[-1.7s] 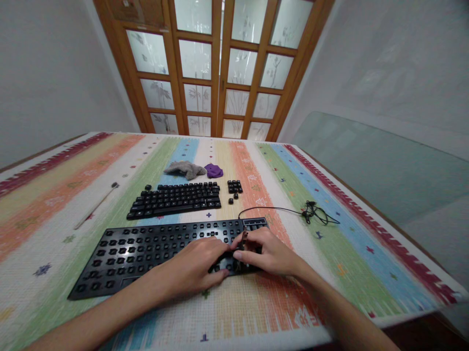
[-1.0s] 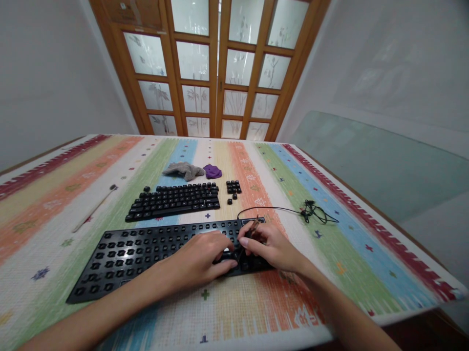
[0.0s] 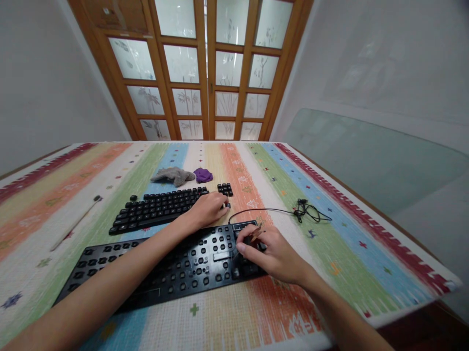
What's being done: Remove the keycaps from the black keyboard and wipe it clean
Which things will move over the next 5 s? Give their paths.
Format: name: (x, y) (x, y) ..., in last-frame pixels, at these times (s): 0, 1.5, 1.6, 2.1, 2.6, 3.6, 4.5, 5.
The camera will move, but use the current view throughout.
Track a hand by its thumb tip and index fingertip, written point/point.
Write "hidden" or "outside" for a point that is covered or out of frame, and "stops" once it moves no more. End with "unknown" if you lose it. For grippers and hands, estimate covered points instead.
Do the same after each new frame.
wire keycap puller with black handle: (248, 240) (255, 250) (254, 253) (248, 264) (239, 249) (248, 239) (249, 252) (253, 243)
black keycap: hidden (240, 271) (240, 271) (240, 271) (240, 271) (236, 261) (232, 204) (232, 204)
left hand: (226, 208)/(226, 206) (221, 226)/(221, 222) (220, 238)/(220, 235) (215, 256)/(217, 248) (216, 257)/(217, 257) (232, 264)/(230, 260) (232, 206)/(229, 205) (231, 206)/(229, 204)
right hand: (238, 247)/(239, 251) (246, 262)/(246, 264) (246, 266)/(244, 268) (235, 286)/(235, 284) (231, 263)/(232, 265) (239, 250)/(240, 251) (239, 268)/(238, 268) (242, 255)/(243, 258)

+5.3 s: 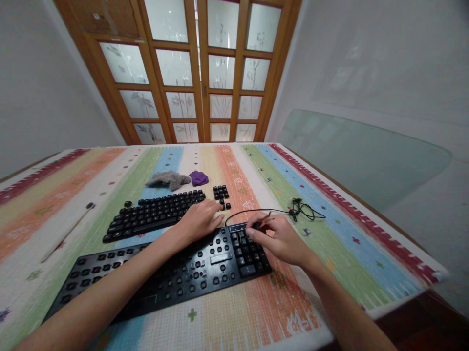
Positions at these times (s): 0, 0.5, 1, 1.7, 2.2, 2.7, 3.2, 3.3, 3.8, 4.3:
wire keycap puller with black handle: (256, 225) (250, 223) (239, 234) (239, 218) (239, 219) (237, 215) (240, 209) (244, 208) (251, 211) (261, 205)
black keycap: (234, 237) (234, 237) (234, 237) (234, 237) (234, 237) (234, 237) (232, 231) (231, 231) (235, 226) (234, 182)
left hand: (222, 216)/(221, 214) (224, 243)/(225, 238) (223, 244)/(224, 242) (224, 243)/(223, 243) (223, 244)/(222, 244) (223, 243)/(220, 247) (223, 242)/(223, 243) (226, 241)/(227, 236) (238, 233)/(238, 233) (234, 186)/(234, 186)
right hand: (247, 231)/(247, 235) (242, 228)/(242, 229) (231, 242)/(230, 241) (231, 222)/(231, 226) (231, 227)/(231, 231) (230, 224)/(233, 230) (231, 218)/(238, 224) (234, 217)/(241, 223) (241, 218)/(243, 226) (251, 210)/(253, 218)

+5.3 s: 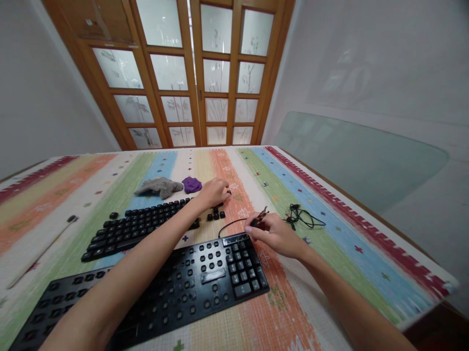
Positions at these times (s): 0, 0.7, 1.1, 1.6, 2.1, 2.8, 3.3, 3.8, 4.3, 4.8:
wire keycap puller with black handle: (256, 221) (245, 232) (244, 233) (240, 225) (240, 222) (247, 238) (238, 225) (238, 219) (249, 214) (263, 204)
black keycap: (234, 241) (234, 241) (234, 241) (234, 241) (234, 241) (234, 241) (234, 241) (235, 242) (232, 227) (240, 215)
left hand: (228, 194)/(228, 190) (224, 249)/(222, 253) (223, 250)/(222, 253) (223, 251)/(221, 253) (222, 251)/(223, 251) (223, 252)/(225, 253) (223, 251)/(222, 253) (222, 252)/(221, 255) (233, 244)/(234, 235) (240, 219)/(240, 219)
right hand: (245, 230)/(247, 237) (237, 243)/(237, 245) (236, 242)/(234, 244) (231, 233)/(233, 239) (231, 230)/(237, 237) (240, 245)/(238, 248) (231, 235)/(233, 239) (229, 228)/(237, 236) (239, 220)/(242, 228) (252, 207)/(251, 214)

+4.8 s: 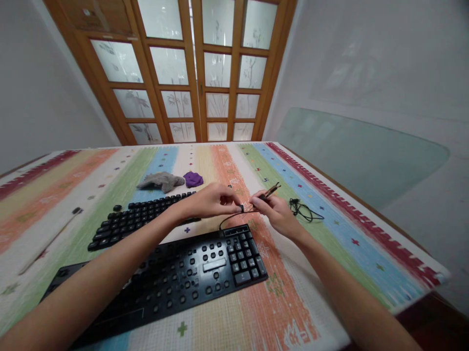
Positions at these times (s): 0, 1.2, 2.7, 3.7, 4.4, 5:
wire keycap puller with black handle: (263, 197) (273, 192) (256, 223) (247, 214) (254, 212) (255, 216)
black keycap: (241, 208) (234, 186) stops
left hand: (241, 212)/(240, 211) (234, 188)/(233, 189) (222, 242)/(223, 244) (220, 245)/(222, 247) (231, 238)/(232, 231) (243, 241)/(236, 234)
right hand: (252, 200)/(251, 207) (261, 193)/(260, 201) (248, 233)/(247, 233) (236, 223)/(241, 229) (244, 218)/(246, 224) (247, 224)/(242, 228)

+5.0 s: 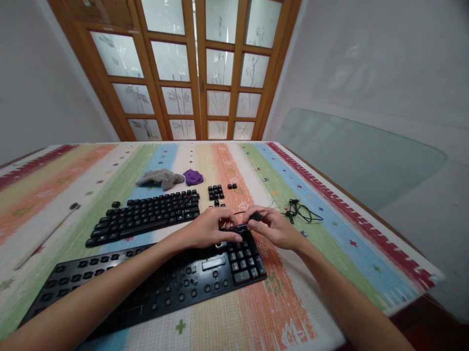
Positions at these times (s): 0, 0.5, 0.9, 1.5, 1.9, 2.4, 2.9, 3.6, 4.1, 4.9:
wire keycap puller with black handle: (256, 215) (255, 219) (256, 216) (261, 208) (260, 211) (255, 217) (258, 214) (260, 214) (253, 222) (271, 207)
black keycap: (242, 229) (240, 232) (238, 231) (241, 226) (240, 224) (242, 223) (243, 221) (240, 221) (240, 211) (246, 201)
left hand: (243, 240)/(236, 233) (241, 244)/(238, 236) (241, 241)/(239, 232) (247, 234)/(240, 220) (246, 231)/(242, 218) (245, 228)/(241, 226) (246, 227)/(243, 223) (245, 216)/(244, 222) (245, 209)/(242, 208) (249, 205)/(252, 205)
right hand: (247, 223)/(242, 227) (248, 227)/(240, 232) (249, 221)/(242, 225) (254, 212)/(247, 216) (253, 214)/(246, 217) (248, 222)/(240, 225) (252, 218)/(243, 222) (255, 217)/(245, 222) (246, 226)/(237, 230) (263, 208)/(254, 212)

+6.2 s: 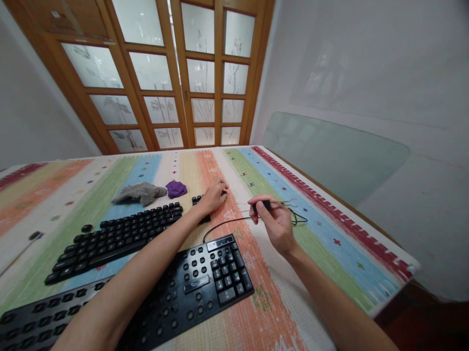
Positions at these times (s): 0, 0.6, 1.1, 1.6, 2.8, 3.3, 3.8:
wire keycap puller with black handle: (264, 206) (256, 209) (248, 222) (247, 221) (247, 222) (247, 229) (235, 225)
left hand: (225, 194)/(229, 192) (221, 193)/(226, 190) (219, 251)/(225, 247) (219, 264)/(226, 253) stops
right hand: (258, 204)/(249, 206) (246, 211)/(241, 214) (235, 233)/(239, 236) (239, 231)/(240, 231) (238, 230)/(245, 235) (237, 241)/(242, 243) (225, 234)/(233, 241)

